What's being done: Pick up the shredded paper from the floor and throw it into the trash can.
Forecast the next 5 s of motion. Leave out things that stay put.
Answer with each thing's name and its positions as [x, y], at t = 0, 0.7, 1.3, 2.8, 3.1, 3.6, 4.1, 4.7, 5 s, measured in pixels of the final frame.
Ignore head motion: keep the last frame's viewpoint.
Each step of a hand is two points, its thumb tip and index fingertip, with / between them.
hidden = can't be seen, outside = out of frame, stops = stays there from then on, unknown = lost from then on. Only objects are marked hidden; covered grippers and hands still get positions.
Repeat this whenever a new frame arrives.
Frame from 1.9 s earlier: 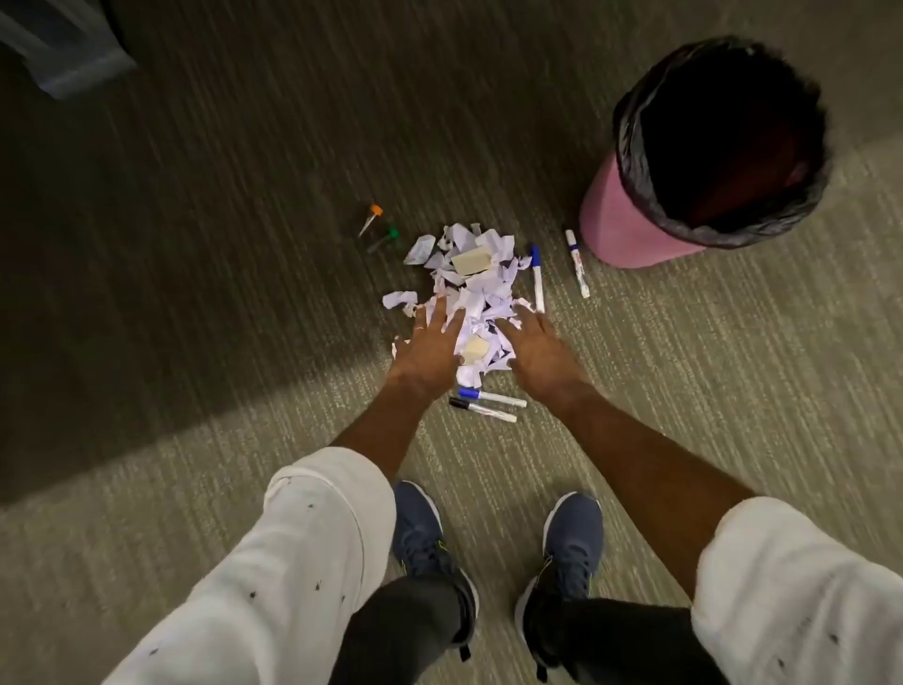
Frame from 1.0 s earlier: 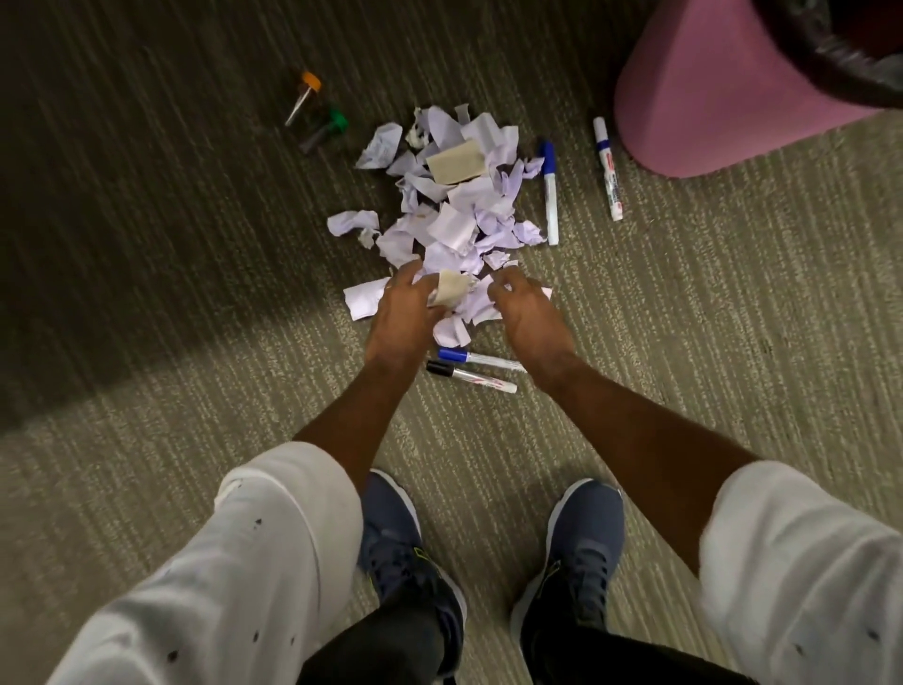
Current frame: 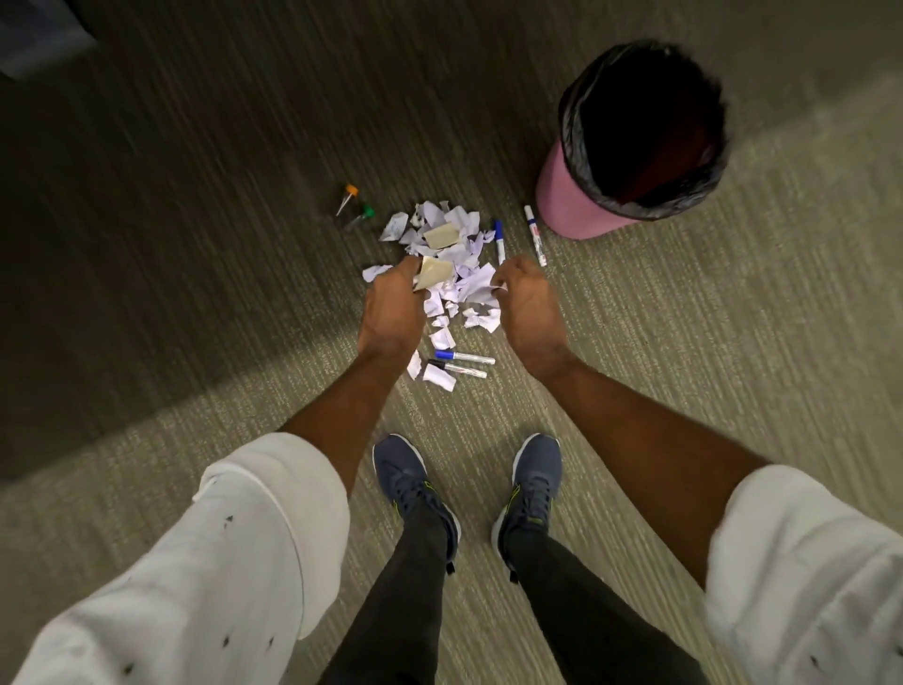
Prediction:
beige and white paper scraps: [435, 273] [542, 132] [660, 82] hidden hidden hidden hidden hidden hidden
handful of white paper scraps: [478, 282] [684, 93] [780, 35] hidden hidden hidden hidden hidden hidden
handful of white paper scraps: hidden hidden hidden [390, 321] [390, 321] [394, 324] [403, 336] [410, 333] [419, 331]
handful of white paper scraps: hidden hidden hidden [435, 375] [435, 375] [427, 381] [438, 341] [448, 335] [437, 331]
left hand: [423, 294]/[422, 267] [555, 150]/[536, 101] [710, 97]/[675, 42] [410, 361]/[401, 335] [397, 377]/[392, 342] [412, 380]/[418, 335] [402, 352]/[406, 344] [403, 337]/[404, 326] [413, 322]/[419, 303]
right hand: [504, 297]/[497, 280] [658, 151]/[654, 143] [729, 94]/[731, 90] [472, 362]/[458, 335] [445, 396]/[433, 371] [435, 379]/[425, 366] [428, 345]/[436, 343] [449, 333]/[451, 322] [445, 331]/[427, 293]

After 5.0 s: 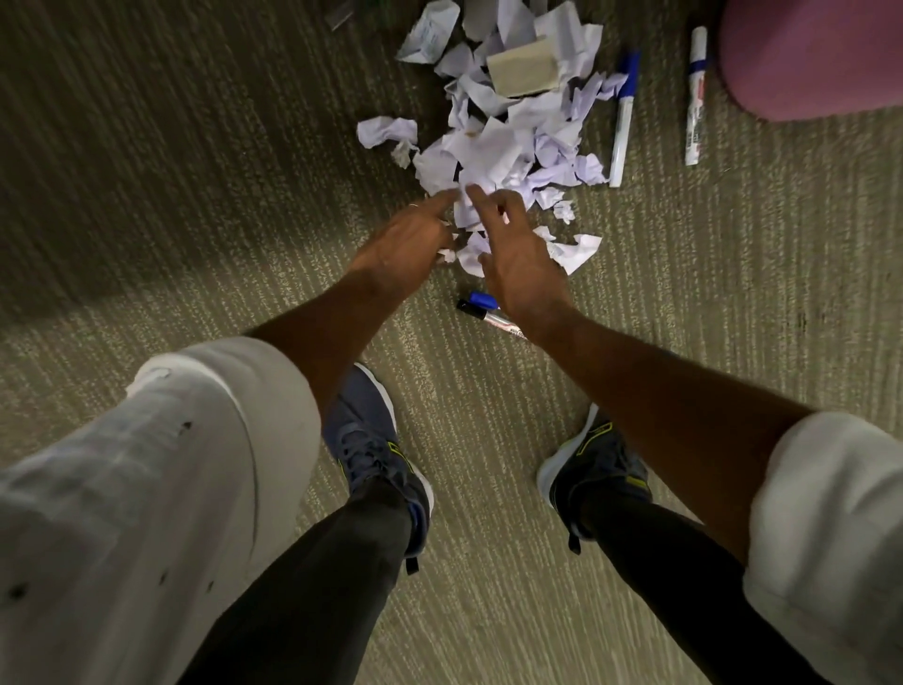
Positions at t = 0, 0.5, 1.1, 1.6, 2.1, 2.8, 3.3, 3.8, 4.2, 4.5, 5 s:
handful of white paper scraps: [447, 251] [439, 254] [532, 174] outside outside outside outside hidden hidden hidden hidden
handful of white paper scraps: [474, 253] [474, 245] [584, 187] outside outside outside outside hidden hidden hidden hidden
handful of white paper scraps: hidden hidden hidden hidden hidden hidden hidden [467, 156] [467, 156] [486, 150] [484, 171]
handful of white paper scraps: hidden hidden hidden hidden hidden hidden hidden [525, 141] [525, 141] [520, 127] [521, 120]
left hand: [445, 241]/[459, 204] [441, 255]/[452, 244] [589, 161]/[612, 126] outside unknown
right hand: [497, 264]/[477, 189] [506, 240]/[492, 225] [729, 166]/[707, 110] outside unknown

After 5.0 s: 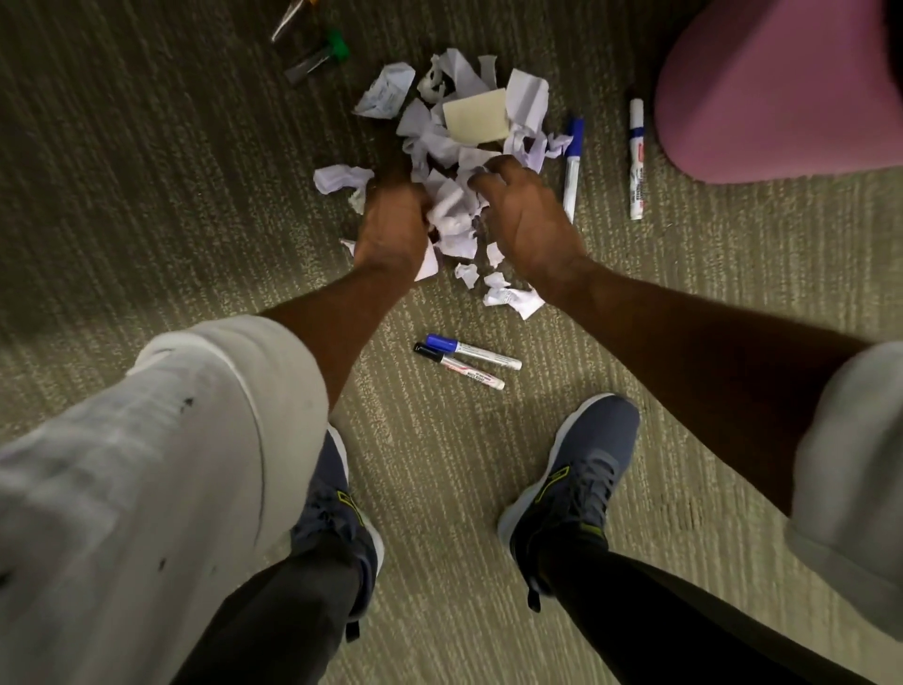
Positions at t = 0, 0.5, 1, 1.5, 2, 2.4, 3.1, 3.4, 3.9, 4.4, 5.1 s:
handful of white paper scraps: [440, 219] [427, 206] [429, 175] [707, 23] outside outside outside outside hidden hidden hidden
handful of white paper scraps: [477, 172] [499, 164] [562, 94] outside outside [879, 47] [879, 47] [879, 47] hidden hidden hidden
handful of white paper scraps: hidden hidden hidden hidden hidden hidden [378, 252] [378, 252] [378, 252] [388, 259] [380, 221]
handful of white paper scraps: hidden hidden hidden hidden hidden hidden [502, 289] [502, 289] [502, 289] [485, 273] [477, 276]
left hand: [418, 212]/[424, 210] [395, 210]/[408, 199] [401, 127]/[417, 120] outside unknown
right hand: [505, 210]/[478, 176] [531, 203]/[506, 159] [663, 132]/[638, 39] outside outside outside outside [668, 283]/[685, 194] [536, 330]/[493, 276] [516, 298]/[460, 274] [494, 299]/[470, 283]

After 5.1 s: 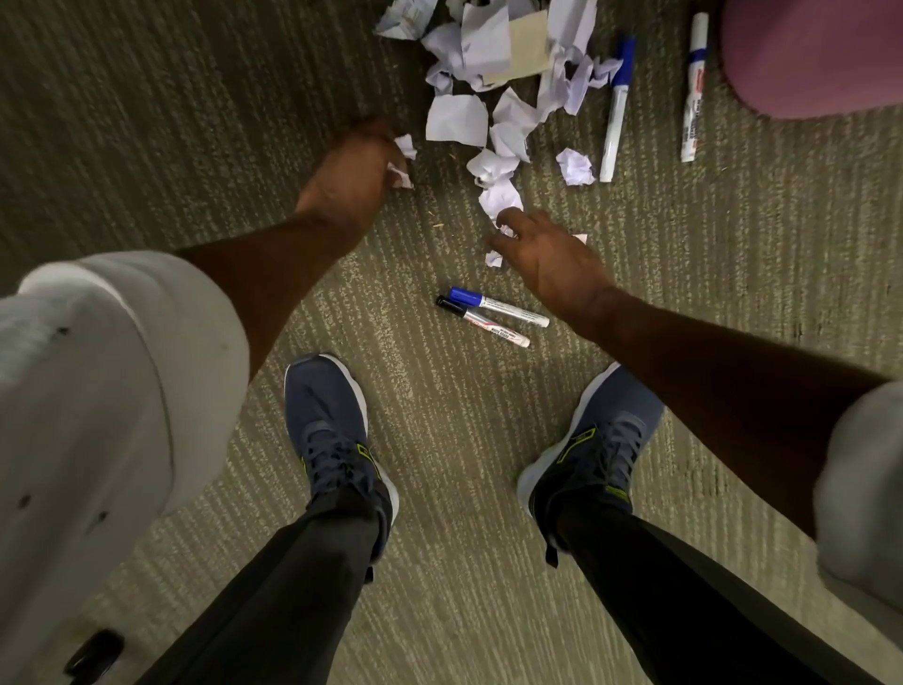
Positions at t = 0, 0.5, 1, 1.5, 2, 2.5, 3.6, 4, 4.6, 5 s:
handful of white paper scraps: [402, 162] [422, 208] [777, 7] hidden hidden hidden hidden hidden hidden hidden
handful of white paper scraps: [505, 226] [558, 195] outside hidden hidden hidden hidden hidden hidden hidden
handful of white paper scraps: hidden [543, 132] [543, 132] [543, 132] [543, 132] [543, 132] [543, 132] [536, 148] [453, 105] [459, 127]
handful of white paper scraps: hidden hidden [576, 256] [576, 256] [576, 256] [576, 256] [549, 252] [550, 249] [559, 128] [535, 116]
left hand: [392, 167]/[399, 156] [415, 220]/[421, 211] [805, 11]/outside unknown
right hand: [523, 250]/[498, 232] [584, 257]/[557, 228] outside unknown

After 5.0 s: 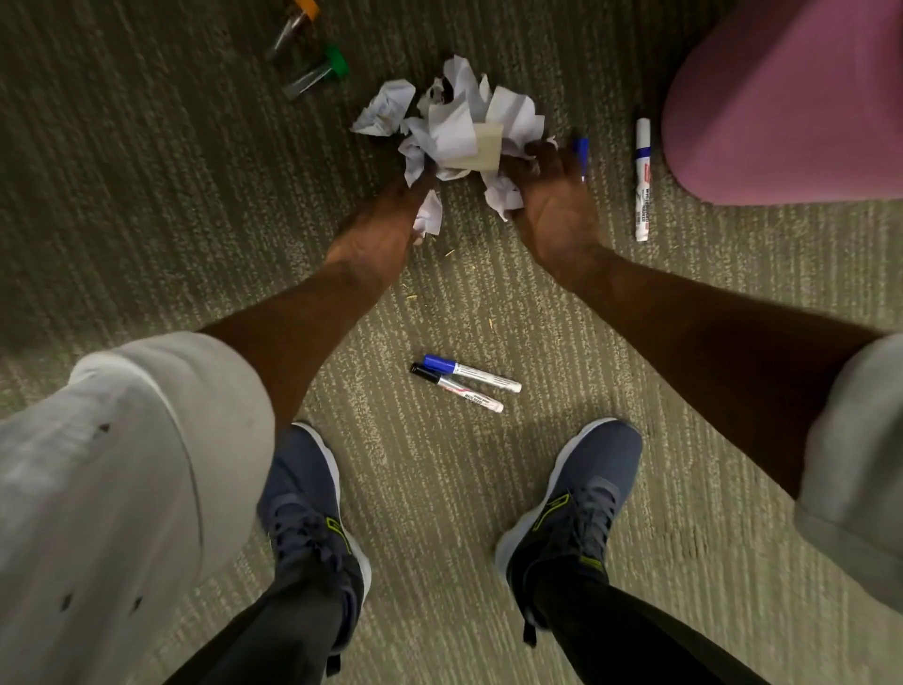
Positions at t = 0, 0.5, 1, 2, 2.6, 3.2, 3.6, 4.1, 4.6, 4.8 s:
handful of white paper scraps: [427, 215] [412, 241] [446, 281] outside outside outside outside hidden hidden hidden
handful of white paper scraps: [502, 195] [510, 209] [537, 266] outside outside outside outside hidden hidden hidden
handful of white and beige paper scraps: [483, 147] [483, 147] [483, 147] [483, 147] [483, 147] [483, 147] [483, 147] [483, 147] [449, 140] [446, 156]
left hand: [409, 227]/[434, 161] [408, 245]/[398, 234] [457, 305]/[439, 289] unknown
right hand: [519, 209]/[504, 148] [528, 214]/[523, 185] [610, 287]/[576, 245] outside outside outside outside [520, 233]/[492, 172] [461, 184]/[433, 131] [472, 195]/[445, 162]

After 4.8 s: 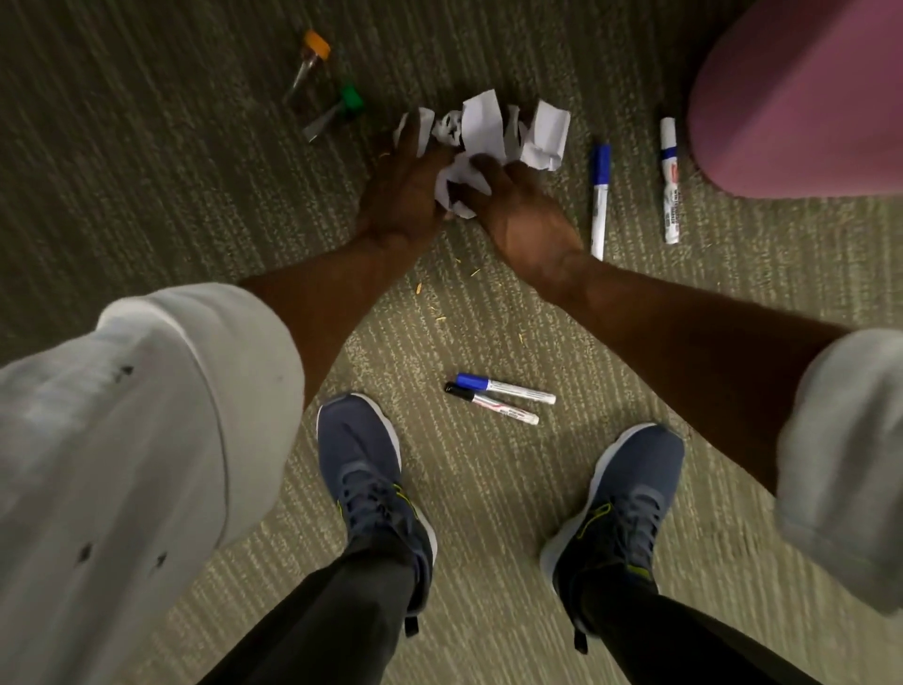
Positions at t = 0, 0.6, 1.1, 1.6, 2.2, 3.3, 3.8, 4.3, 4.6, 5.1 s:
handful of white paper scraps: [423, 138] [419, 219] [467, 199] outside outside outside hidden hidden hidden hidden
handful of white and beige paper scraps: [466, 179] [489, 227] [575, 174] outside outside outside hidden hidden hidden hidden
handful of white paper scraps: hidden [482, 152] [482, 152] [482, 152] [482, 152] [482, 152] [482, 152] [481, 157] [474, 206] [471, 247]
handful of white paper scraps: [545, 136] [545, 136] [545, 136] [545, 136] [545, 136] [545, 136] [545, 136] [503, 146] [509, 207] [560, 242]
left hand: [462, 175]/[467, 133] [423, 230]/[416, 221] [463, 223]/[455, 197] outside outside [682, 98]/[668, 41] [496, 186]/[488, 131] [502, 175]/[499, 145] [466, 212]/[465, 204] [461, 260]/[454, 263]
right hand: [495, 215]/[465, 184] [509, 253]/[494, 225] [594, 222]/[591, 186] outside unknown

